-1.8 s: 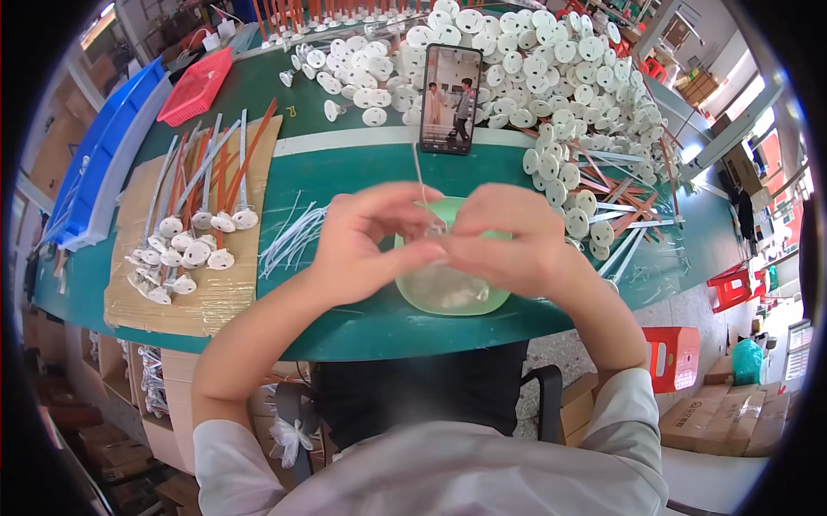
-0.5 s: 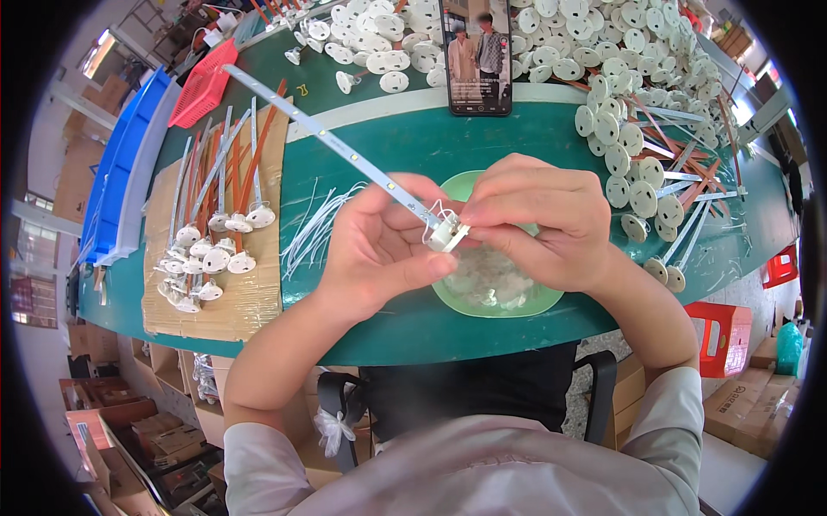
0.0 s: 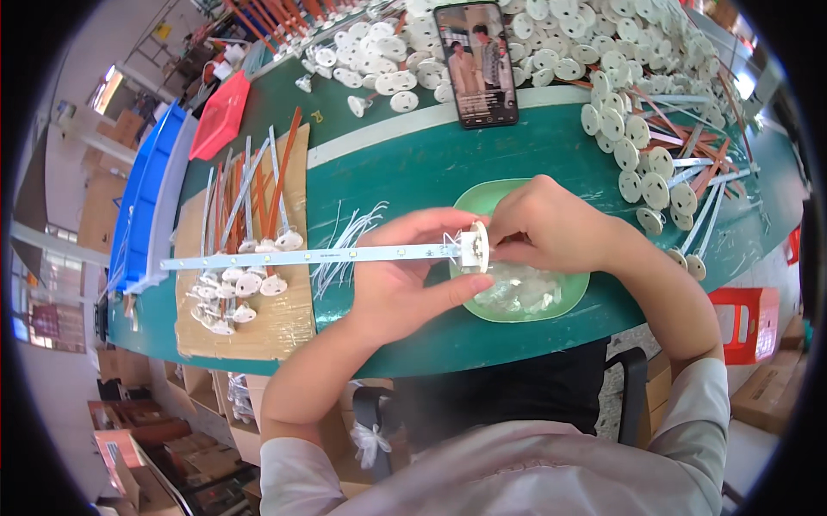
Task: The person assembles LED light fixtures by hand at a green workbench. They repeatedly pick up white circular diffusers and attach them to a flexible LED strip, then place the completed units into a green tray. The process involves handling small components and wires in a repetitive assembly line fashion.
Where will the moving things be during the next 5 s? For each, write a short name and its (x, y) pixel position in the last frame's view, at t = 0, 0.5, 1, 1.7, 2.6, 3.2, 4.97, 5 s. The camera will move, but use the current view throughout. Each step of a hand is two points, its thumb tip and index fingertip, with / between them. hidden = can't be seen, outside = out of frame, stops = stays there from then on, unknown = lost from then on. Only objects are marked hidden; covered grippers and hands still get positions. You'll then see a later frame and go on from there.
LED strip with white round base: (339, 255) (331, 247) (328, 244) (316, 254) (337, 261) (338, 262) (201, 215) (201, 215)
left hand: (482, 288)/(475, 215) (487, 285)/(481, 231) (487, 285)/(484, 232) (478, 273)/(475, 213) (457, 277)/(436, 191) (460, 285)/(442, 198) (244, 243)/(226, 236) (259, 233)/(240, 226)
right hand: (503, 258)/(496, 248) (496, 212)/(488, 209) (497, 220)/(493, 212) (491, 208)/(487, 209) (490, 247)/(484, 233) (490, 256)/(480, 240) (467, 237)/(472, 232) (470, 234)/(476, 229)

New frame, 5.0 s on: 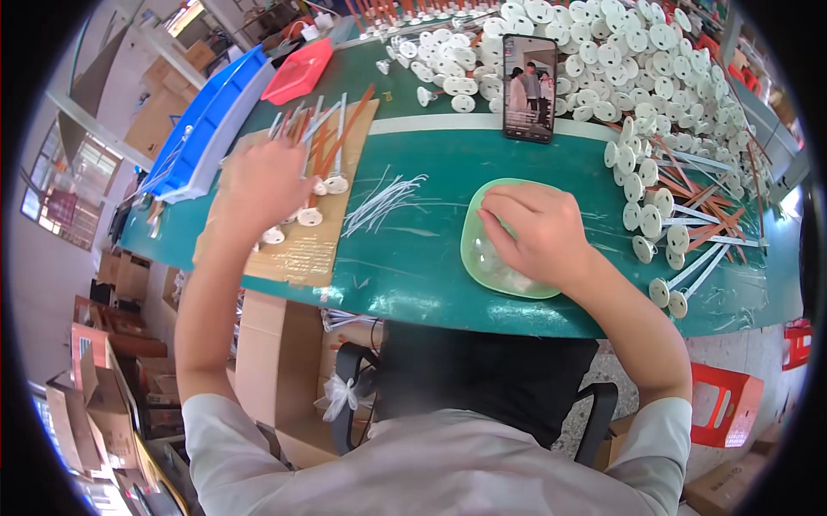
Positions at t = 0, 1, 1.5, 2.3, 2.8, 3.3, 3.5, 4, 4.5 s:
LED strip with white round base: (700, 279) (700, 279) (699, 304) (419, 115) (441, 130) stops
left hand: (310, 174)/(295, 163) (473, 165)/(471, 174) (469, 161)/(465, 170) (468, 210)/(490, 169) (469, 216)/(497, 183) (483, 219)/(508, 188) stops
right hand: (486, 213)/(492, 209) (676, 315)/(694, 304) (661, 318)/(678, 310) (486, 207)/(480, 189) (506, 217)/(492, 196) (503, 224)/(500, 198) stops

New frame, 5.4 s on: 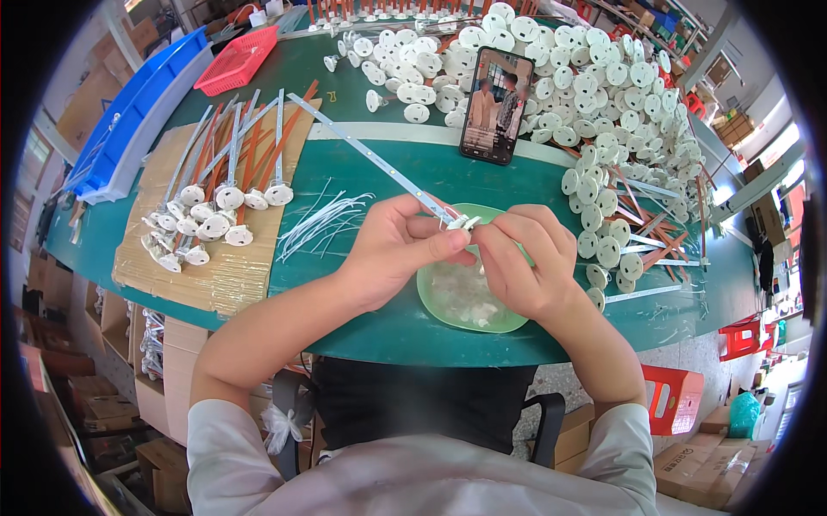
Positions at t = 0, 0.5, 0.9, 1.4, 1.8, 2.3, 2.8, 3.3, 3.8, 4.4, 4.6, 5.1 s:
LED strip with white round base: (381, 164) (378, 164) (360, 151) (322, 195) (329, 213) (334, 198) (330, 199) (328, 195) (327, 199) (319, 207) stops
left hand: (453, 235)/(463, 215) (438, 205)/(450, 196) (461, 253)/(463, 203) (455, 281)/(461, 218) (444, 252)/(446, 183) (447, 259)/(449, 190) (453, 266)/(456, 208) (454, 264)/(457, 207) (455, 288)/(469, 229) (452, 291)/(466, 238) (453, 293)/(464, 245) (454, 297)/(466, 248)
right hand: (488, 252)/(484, 224) (479, 244)/(481, 234) (476, 243)/(471, 239) (471, 249)/(469, 260) (478, 249)/(477, 257) (517, 193)/(520, 199) (471, 275)/(464, 250) (473, 264)/(467, 254) (487, 223)/(481, 223) (486, 219)/(487, 219) (491, 213)/(493, 210) (491, 217)/(487, 211)

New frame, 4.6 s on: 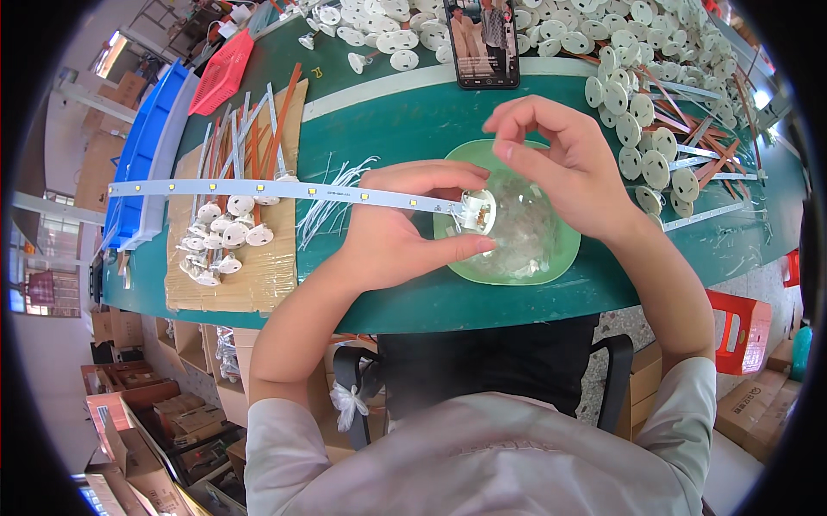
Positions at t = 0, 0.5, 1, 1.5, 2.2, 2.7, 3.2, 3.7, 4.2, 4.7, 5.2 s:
LED strip with white round base: (308, 191) (307, 191) (304, 197) (299, 201) (334, 200) (338, 198) (350, 198) (333, 176) (199, 155) (244, 161) (244, 161)
LED strip with white round base: (694, 218) (694, 218) (694, 218) (694, 218) (694, 218) (694, 218) (694, 218) (694, 218) (694, 218) (694, 218) (676, 231)
left hand: (478, 247)/(479, 189) (480, 251)/(482, 192) (477, 245)/(475, 189) (478, 238)/(474, 186) (452, 236)/(444, 141) (454, 241)/(450, 145) (460, 231)/(446, 147) (466, 210)/(438, 115) (197, 186)/(184, 183) (383, 161)/(371, 152) (479, 224)/(477, 208)
right hand: (500, 147)/(503, 143) (500, 152)/(495, 146) (493, 176)/(485, 163) (496, 170)/(492, 163) (490, 202)/(492, 191) (489, 206)/(488, 191) (488, 213)/(480, 190) (478, 197)/(474, 176) (474, 214)/(479, 209) (649, 219)/(670, 192) (623, 275)/(629, 273)

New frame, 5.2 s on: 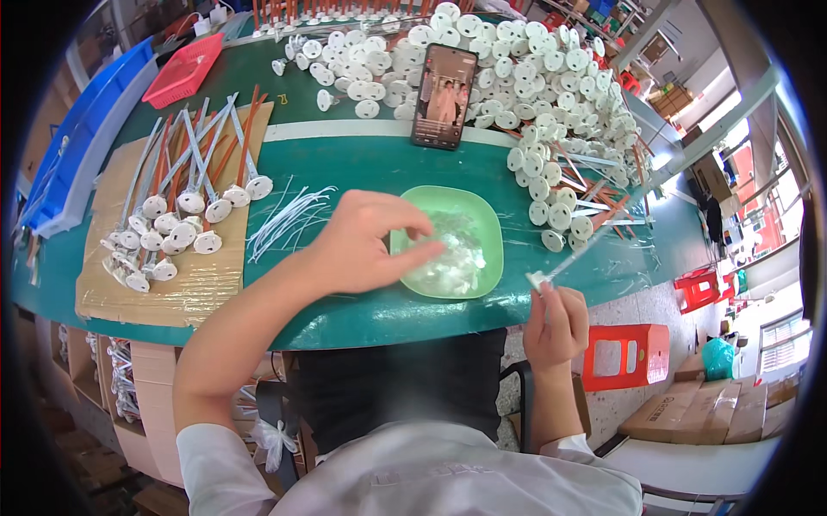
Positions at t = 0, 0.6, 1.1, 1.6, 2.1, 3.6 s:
LED strip with white round base: (578, 252) (364, 116) (373, 129) (372, 133) (354, 122) (328, 162)
left hand: (427, 249)/(427, 235) (401, 217)/(411, 185) (407, 237)/(410, 196) (396, 233)/(400, 195) (399, 236)/(403, 185) (409, 277)/(420, 224)
right hand: (536, 290)/(544, 284) (424, 216)/(424, 197) (427, 227)/(432, 211) (430, 224)/(423, 209) (435, 212)/(428, 198) (440, 213)/(431, 205)

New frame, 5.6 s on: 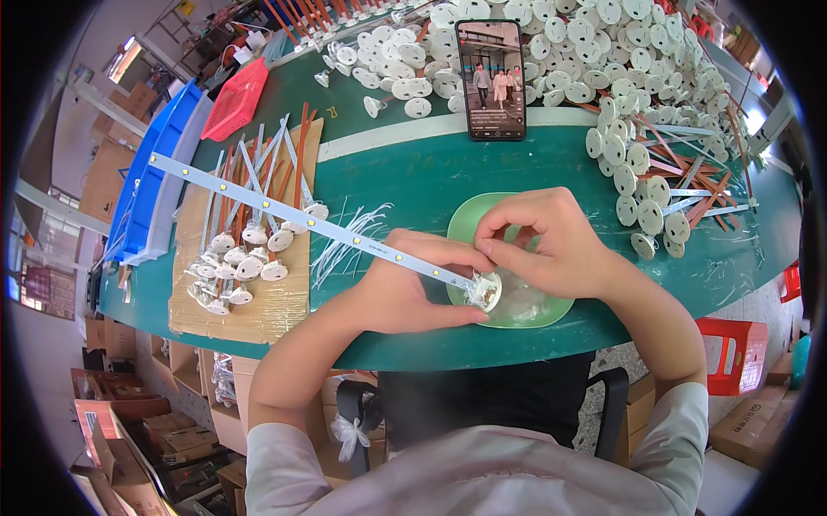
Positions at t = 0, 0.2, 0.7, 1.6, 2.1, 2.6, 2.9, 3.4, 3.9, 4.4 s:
LED strip with white round base: (329, 230) (328, 230) (323, 234) (329, 268) (342, 250) (351, 246) (353, 246) (276, 125) (213, 163) (219, 168)
left hand: (476, 319)/(488, 270) (477, 318)/(487, 273) (478, 308)/(487, 264) (465, 281)/(469, 227) (449, 280)/(445, 207) (454, 283)/(452, 215) (455, 282)/(452, 215) (272, 163)/(262, 126) (198, 185)/(207, 167) (227, 195)/(232, 175)
right hand: (490, 246)/(484, 243) (488, 249)/(483, 246) (495, 247)/(494, 245) (513, 215)/(517, 212) (488, 253)/(491, 243) (487, 258)/(483, 250) (487, 266)/(479, 252) (477, 236)/(485, 232) (470, 245)/(478, 241) (469, 248)/(475, 243)

